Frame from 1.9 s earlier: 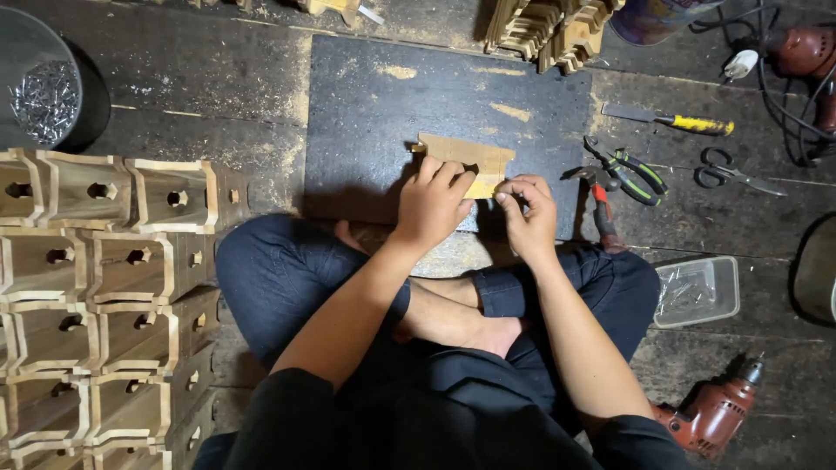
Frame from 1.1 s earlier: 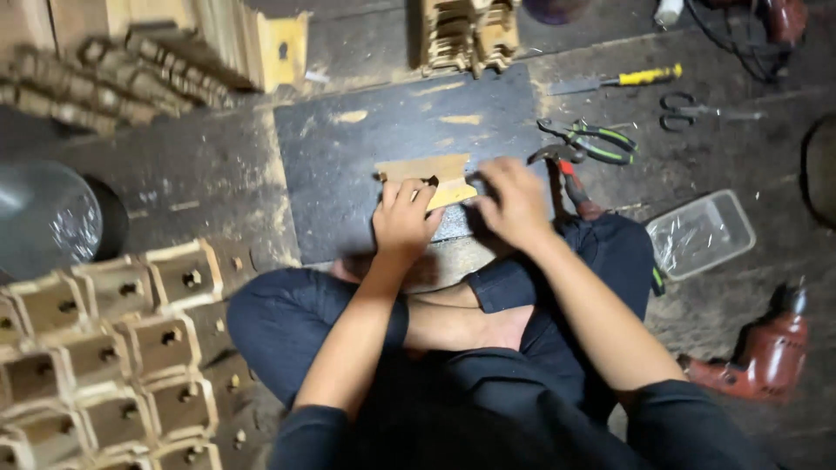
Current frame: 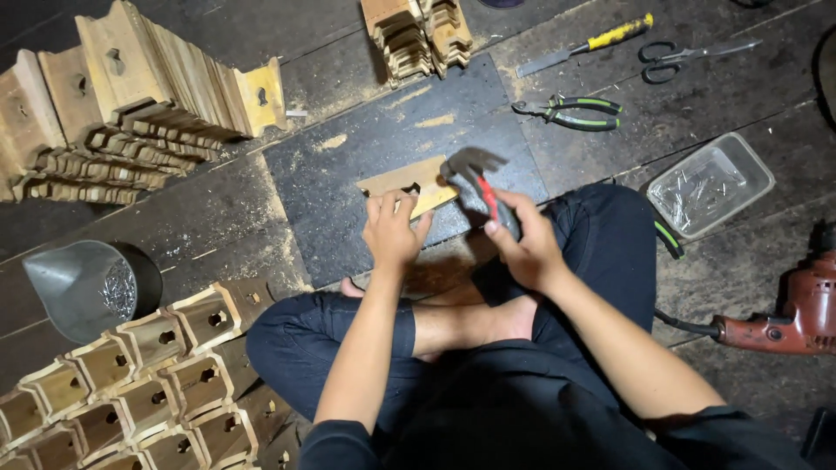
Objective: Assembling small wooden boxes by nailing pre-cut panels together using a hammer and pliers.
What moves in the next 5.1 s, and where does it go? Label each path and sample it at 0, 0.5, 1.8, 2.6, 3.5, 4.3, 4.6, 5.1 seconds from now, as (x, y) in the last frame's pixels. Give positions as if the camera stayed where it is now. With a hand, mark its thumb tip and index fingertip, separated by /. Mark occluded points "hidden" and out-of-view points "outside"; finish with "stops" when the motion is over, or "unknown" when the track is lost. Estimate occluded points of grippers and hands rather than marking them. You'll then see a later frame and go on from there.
partly assembled wooden box with yellow edge: (411, 187) (405, 187) (406, 189) (405, 191) (403, 188) (394, 164) (411, 187) (411, 177)
claw hammer with red and black handle: (487, 195) (470, 207) (483, 215) (476, 211) (478, 211) (500, 201) stops
left hand: (430, 214)/(414, 204) (433, 207)/(412, 203) (428, 213)/(412, 207) (429, 214)/(411, 203) (424, 214)/(409, 198) (393, 208)/(371, 156) (409, 215)/(384, 154) (424, 201)/(402, 175)
right hand: (490, 223)/(494, 191) (472, 233)/(472, 200) (480, 246)/(489, 215) (477, 240)/(479, 213) (481, 243)/(484, 221) (553, 214)/(563, 192) (674, 176)/(684, 162) (667, 200)/(688, 199)

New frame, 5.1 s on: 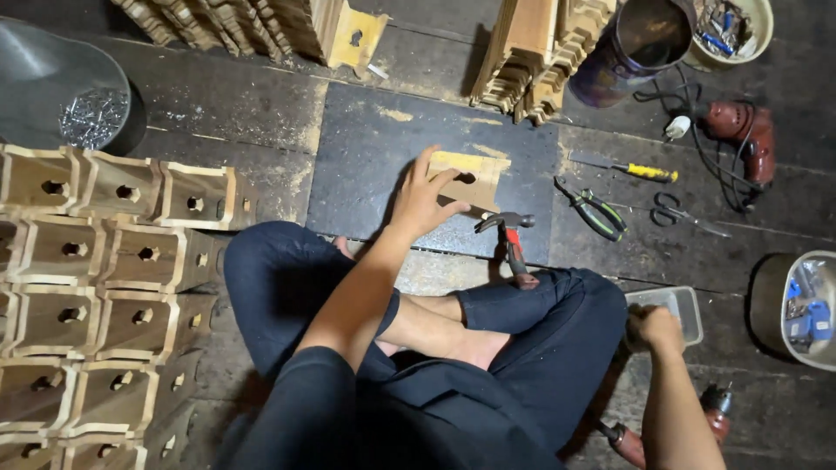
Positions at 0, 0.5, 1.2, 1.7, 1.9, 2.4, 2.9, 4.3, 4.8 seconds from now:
partly assembled wooden box with yellow edge: (466, 181) (474, 176) stops
left hand: (467, 207)/(458, 176) (447, 151)/(436, 155) (457, 152)/(439, 152) (460, 152)/(451, 159) stops
right hand: (627, 314)/(640, 321) (650, 316)/(657, 309) (653, 249)/(659, 249) (488, 199)/(490, 201) (489, 198)/(490, 201) (491, 199)/(488, 198) (481, 200)/(481, 200) (486, 215)/(498, 211) (489, 273)/(503, 236)

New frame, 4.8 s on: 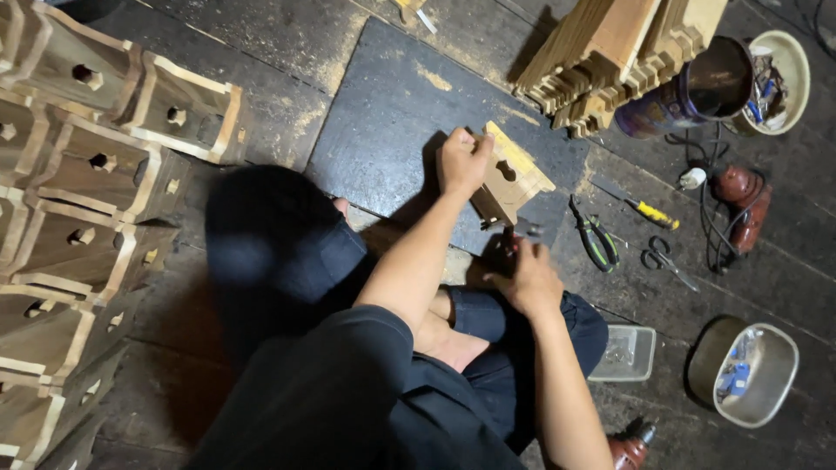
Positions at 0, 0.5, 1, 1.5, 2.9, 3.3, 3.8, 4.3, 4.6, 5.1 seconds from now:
partly assembled wooden box with yellow edge: (507, 175) (507, 176) (502, 174) (506, 174) (505, 175) (505, 173) (505, 175) (478, 164) (490, 158) (509, 184)
claw hammer with red and black handle: (515, 245) (583, 253) (566, 248) (533, 237) (552, 242) (538, 239) (532, 241) (531, 233) stops
left hand: (495, 138)/(481, 147) (489, 141)/(476, 147) (484, 138)/(468, 146) (483, 137)/(472, 148) (484, 140)/(468, 152) (487, 139)/(468, 151) (483, 141)/(467, 153) (504, 125)/(486, 108) (530, 213)/(501, 128) (481, 228)/(495, 154)
right hand: (492, 279)/(516, 244) (576, 272)/(589, 247) (551, 271)/(573, 252) (529, 255)/(536, 239) (548, 267)/(562, 245) (535, 259)/(540, 240) (533, 262)/(537, 244) (525, 258)/(537, 242) (504, 461)/(487, 408) (618, 375)/(637, 366)

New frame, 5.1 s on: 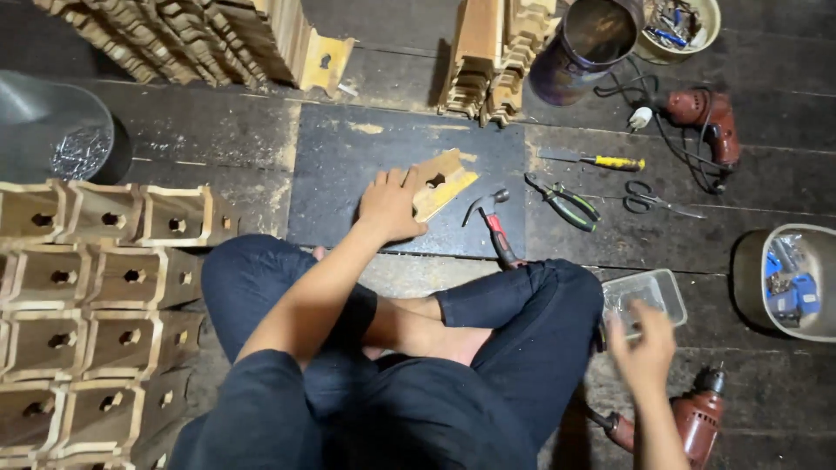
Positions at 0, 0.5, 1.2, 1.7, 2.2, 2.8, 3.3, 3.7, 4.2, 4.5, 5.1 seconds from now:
left hand: (428, 228)/(416, 165) (411, 236)/(416, 177) (410, 233)/(415, 180) (409, 227)/(415, 172) (408, 224)/(413, 165) (407, 226)/(410, 162) (407, 225)/(411, 162) (409, 225)/(411, 160) (413, 226)/(398, 152) (411, 222)/(397, 152) (411, 214)/(402, 169)
right hand: (613, 316)/(628, 301) (605, 311)/(606, 298) (637, 273)/(638, 273) (449, 204)/(446, 190) (429, 203)/(419, 203) (423, 200)/(424, 201) (419, 197)/(421, 202) (414, 195)/(416, 201) (413, 210)/(422, 158) (417, 211)/(410, 164) (418, 207)/(426, 183)

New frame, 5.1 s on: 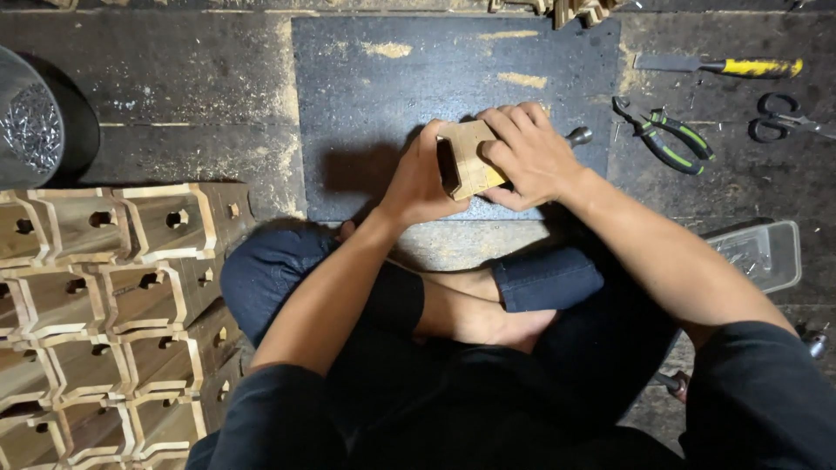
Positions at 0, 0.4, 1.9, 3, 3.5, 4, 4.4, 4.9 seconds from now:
claw hammer with red and black handle: (579, 138) (579, 138) (564, 203) (666, 271) (558, 211) stops
pliers with green and black handles: (666, 136) (666, 136) (666, 136) (666, 136) (666, 136) (653, 138) (644, 150) (565, 222)
left hand: (468, 194)/(453, 127) (468, 197)/(443, 124) (481, 195)/(434, 130) (475, 196)/(435, 133) (476, 207)/(430, 126) (484, 195)/(490, 182) (481, 200)/(480, 154) (511, 240)/(471, 175)
right hand: (480, 191)/(489, 151) (478, 201)/(481, 145) (572, 226)/(570, 193) (675, 293)/(689, 252) (549, 253)/(562, 223) (656, 189)/(685, 147) (669, 186)/(664, 173) (606, 286)/(593, 255)

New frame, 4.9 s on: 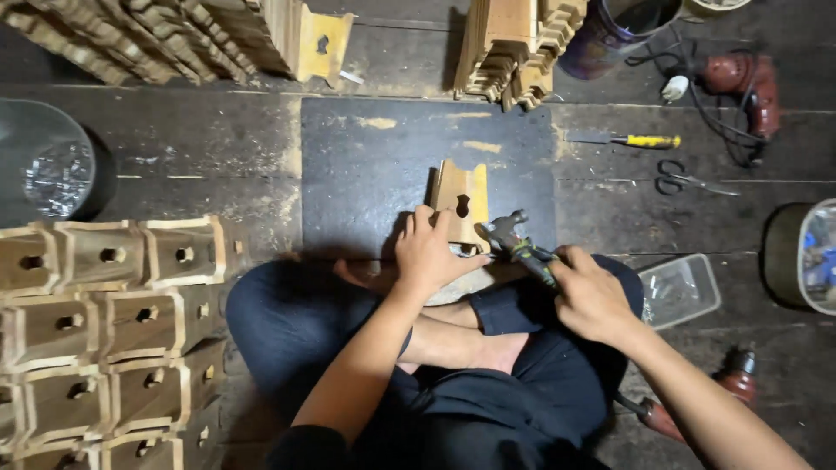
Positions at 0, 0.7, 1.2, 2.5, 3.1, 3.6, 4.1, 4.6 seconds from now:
pliers with green and black handles: (526, 253) (517, 250) (520, 241) (513, 238) (501, 238) (497, 238) (494, 242) (483, 255)
left hand: (484, 264)/(449, 213) (476, 252)/(450, 223) (475, 252)/(450, 228) (419, 236)/(468, 197) (456, 246)/(438, 197) (456, 247)/(439, 194) (455, 244)/(438, 194) (448, 240)/(433, 189)
right hand: (565, 302)/(552, 277) (560, 303)/(553, 268) (548, 276)/(550, 259) (554, 234)/(559, 236) (537, 257)/(534, 246) (535, 262)/(532, 245) (533, 270)/(528, 262) (503, 297)/(503, 280)

